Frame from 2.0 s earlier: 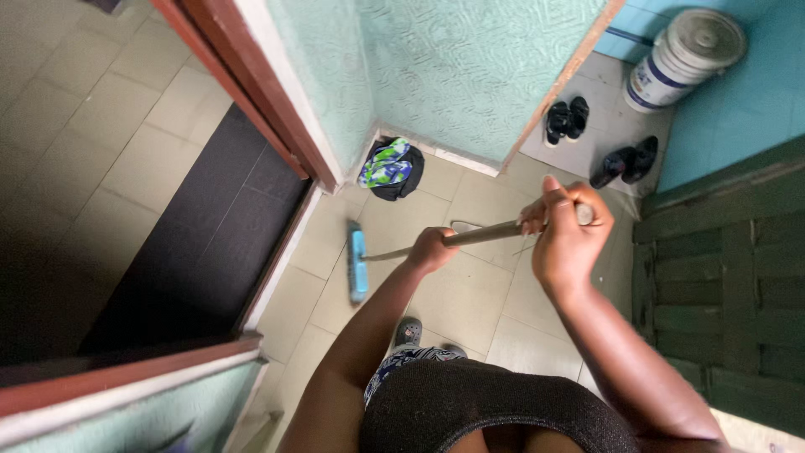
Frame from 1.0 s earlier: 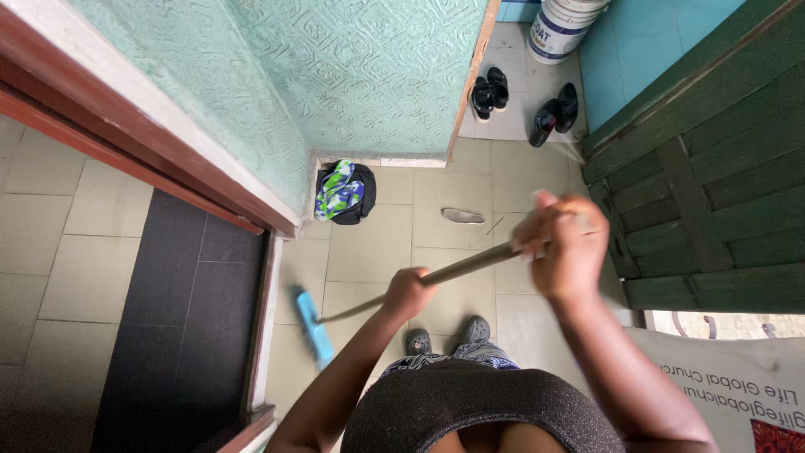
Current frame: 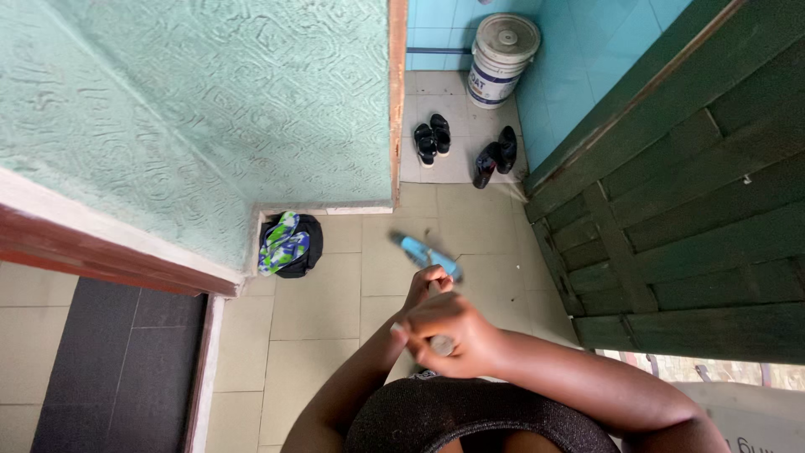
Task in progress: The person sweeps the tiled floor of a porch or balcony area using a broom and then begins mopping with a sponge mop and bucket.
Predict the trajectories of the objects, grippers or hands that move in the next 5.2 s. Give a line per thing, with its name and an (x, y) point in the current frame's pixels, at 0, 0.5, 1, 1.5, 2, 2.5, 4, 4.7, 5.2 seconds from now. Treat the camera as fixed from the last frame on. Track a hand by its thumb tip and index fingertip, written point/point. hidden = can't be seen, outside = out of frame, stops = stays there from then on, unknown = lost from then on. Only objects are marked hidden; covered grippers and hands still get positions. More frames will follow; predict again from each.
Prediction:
blue broom with wooden handle: (431, 283) (497, 292) (490, 292) (496, 231) (531, 226) (496, 214) (566, 329) (603, 382) (626, 414)
left hand: (451, 275)/(439, 281) (507, 298)/(496, 305) (504, 304)/(494, 302) (505, 241)/(486, 244) (523, 277)/(522, 274) (480, 261)/(477, 256) (541, 348)/(535, 340) (569, 391)/(567, 384) (588, 428)/(581, 413)
right hand: (404, 334)/(425, 345) (582, 274)/(592, 304) (527, 293)/(562, 314) (497, 256)/(532, 259) (586, 229)/(626, 251) (507, 188)/(532, 210) (655, 404)/(627, 428) outside outside

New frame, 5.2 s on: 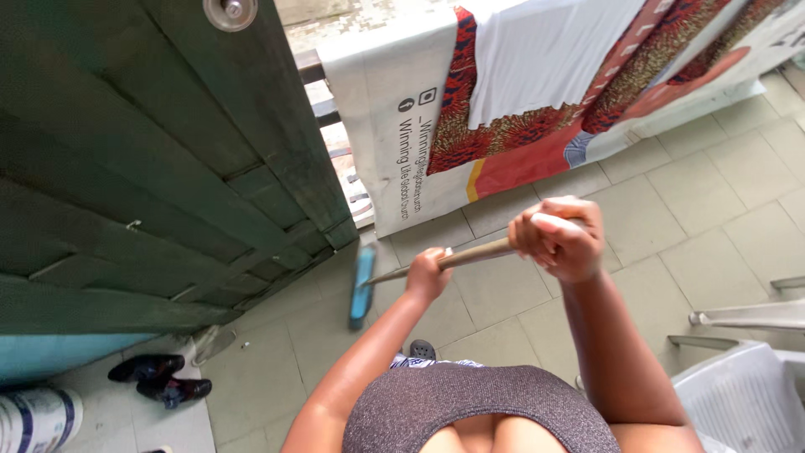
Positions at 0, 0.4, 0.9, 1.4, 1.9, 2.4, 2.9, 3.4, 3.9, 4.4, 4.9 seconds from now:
blue broom with wooden handle: (444, 262) (322, 319) (415, 293) (503, 269) (428, 279) (620, 292) (661, 268) (529, 279) (588, 238) (740, 163) (621, 189)
left hand: (452, 257)/(442, 264) (335, 313)/(324, 324) (436, 304)/(426, 300) (506, 278)/(500, 276) (426, 278)/(412, 284) (603, 290)/(575, 296) (625, 272)/(617, 271) (504, 285)/(497, 284) (552, 250)/(546, 247) (691, 193)/(687, 191) (583, 210)/(576, 210)
right hand: (543, 220)/(554, 248) (378, 293)/(393, 308) (560, 275)/(550, 320) (585, 248)/(588, 292) (516, 268)/(514, 287) outside outside (655, 258)/(652, 281) (762, 203)/(743, 227) outside (756, 136)/(741, 156)

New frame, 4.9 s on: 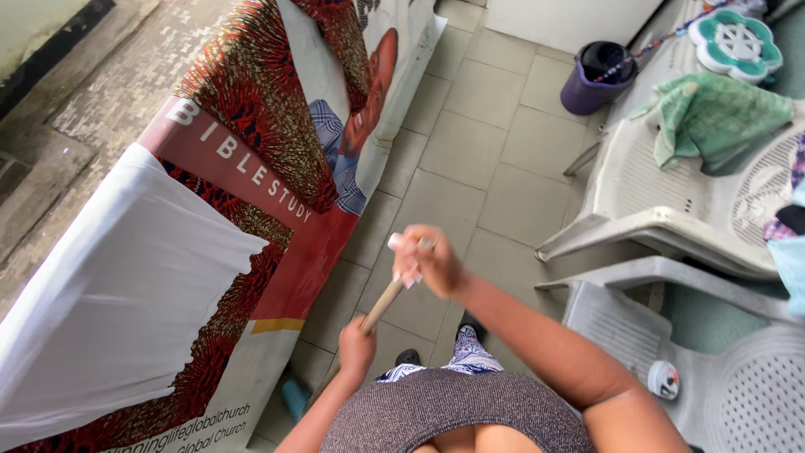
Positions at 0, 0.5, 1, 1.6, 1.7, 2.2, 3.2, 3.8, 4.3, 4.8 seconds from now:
blue broom with wooden handle: (367, 325) (386, 312) (496, 154) (514, 114) (516, 137) (462, 209) (509, 29) (452, 122) outside outside
left hand: (374, 323)/(369, 327) (386, 318)/(380, 324) (488, 183)/(475, 179) (511, 150)/(505, 137) (500, 152)/(495, 147) (449, 232)/(441, 241) (504, 66)/(492, 77) (445, 158)/(438, 165) (520, 35)/(510, 47) outside
right hand: (402, 242)/(412, 260) (410, 220)/(430, 234) (478, 185)/(507, 177) (523, 97)/(542, 112) (534, 66)/(548, 94) (502, 116)/(516, 133) outside (483, 31)/(495, 45) outside outside

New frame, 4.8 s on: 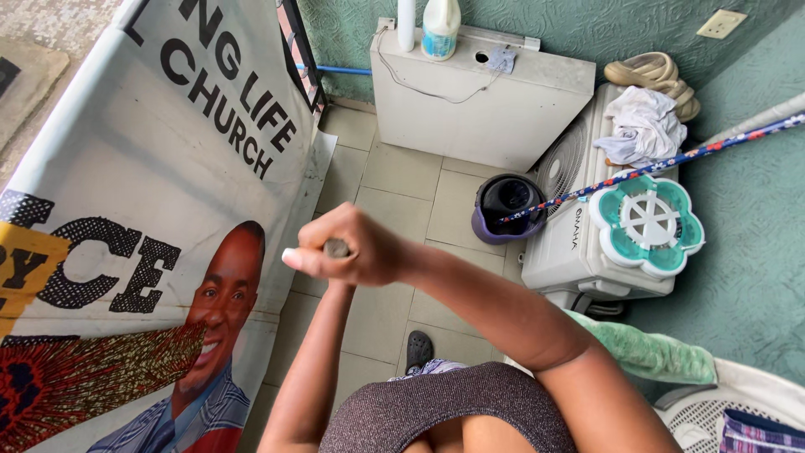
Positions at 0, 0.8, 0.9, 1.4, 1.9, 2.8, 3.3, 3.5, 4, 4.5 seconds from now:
blue broom with wooden handle: (336, 252) (356, 304) (369, 280) (378, 197) (381, 206) (401, 220) (396, 185) (396, 217) (395, 303) (423, 195)
left hand: (374, 224)/(372, 234) (367, 296)/(363, 303) (381, 269)/(378, 274) (408, 164)/(394, 180) (400, 185)/(386, 198) (411, 209)/(409, 211) (418, 171)/(411, 175) (415, 208)/(406, 216) (407, 293)/(405, 297) (444, 180)/(441, 185)
right hand: (293, 261)/(339, 262) (377, 198)/(403, 214) (395, 173)/(426, 194) (325, 220)/(349, 220) (351, 97)/(379, 121) (422, 78)/(445, 109) (410, 69)/(434, 98) (445, 69)/(471, 92) (431, 197)/(448, 208) (512, 40)/(527, 65)

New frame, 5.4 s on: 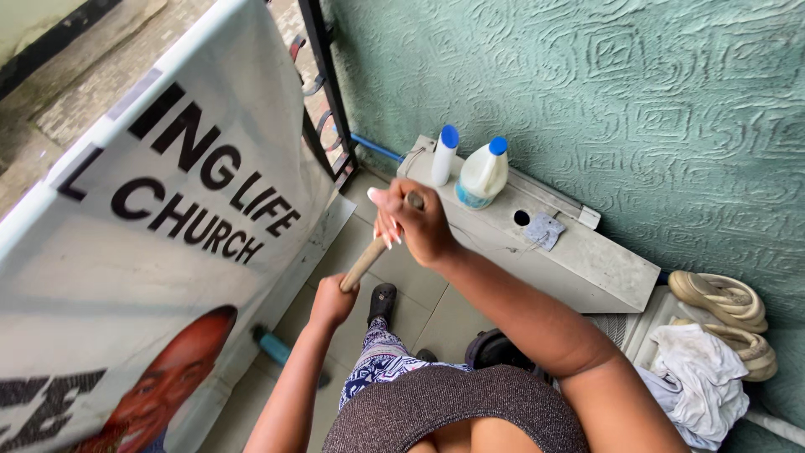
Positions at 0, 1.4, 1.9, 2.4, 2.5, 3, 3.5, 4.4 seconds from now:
blue broom with wooden handle: (348, 283) (393, 119) (391, 99) (366, 47) stops
mop with blue floral handle: (679, 387) (679, 387) (679, 387) (679, 387) (679, 387) (679, 387) outside (798, 151)
left hand: (355, 282)/(352, 288) (399, 79)/(385, 81) (409, 52)/(378, 49) (489, 147)/(478, 149) (508, 170)/(497, 171) (575, 208)/(561, 208) (600, 210)/(585, 208) (663, 226)/(660, 223)
right hand: (376, 197)/(398, 218) outside (422, 117)/(427, 125) (516, 208)/(507, 215) (561, 223)/(553, 227) outside outside (748, 136)/(747, 175)

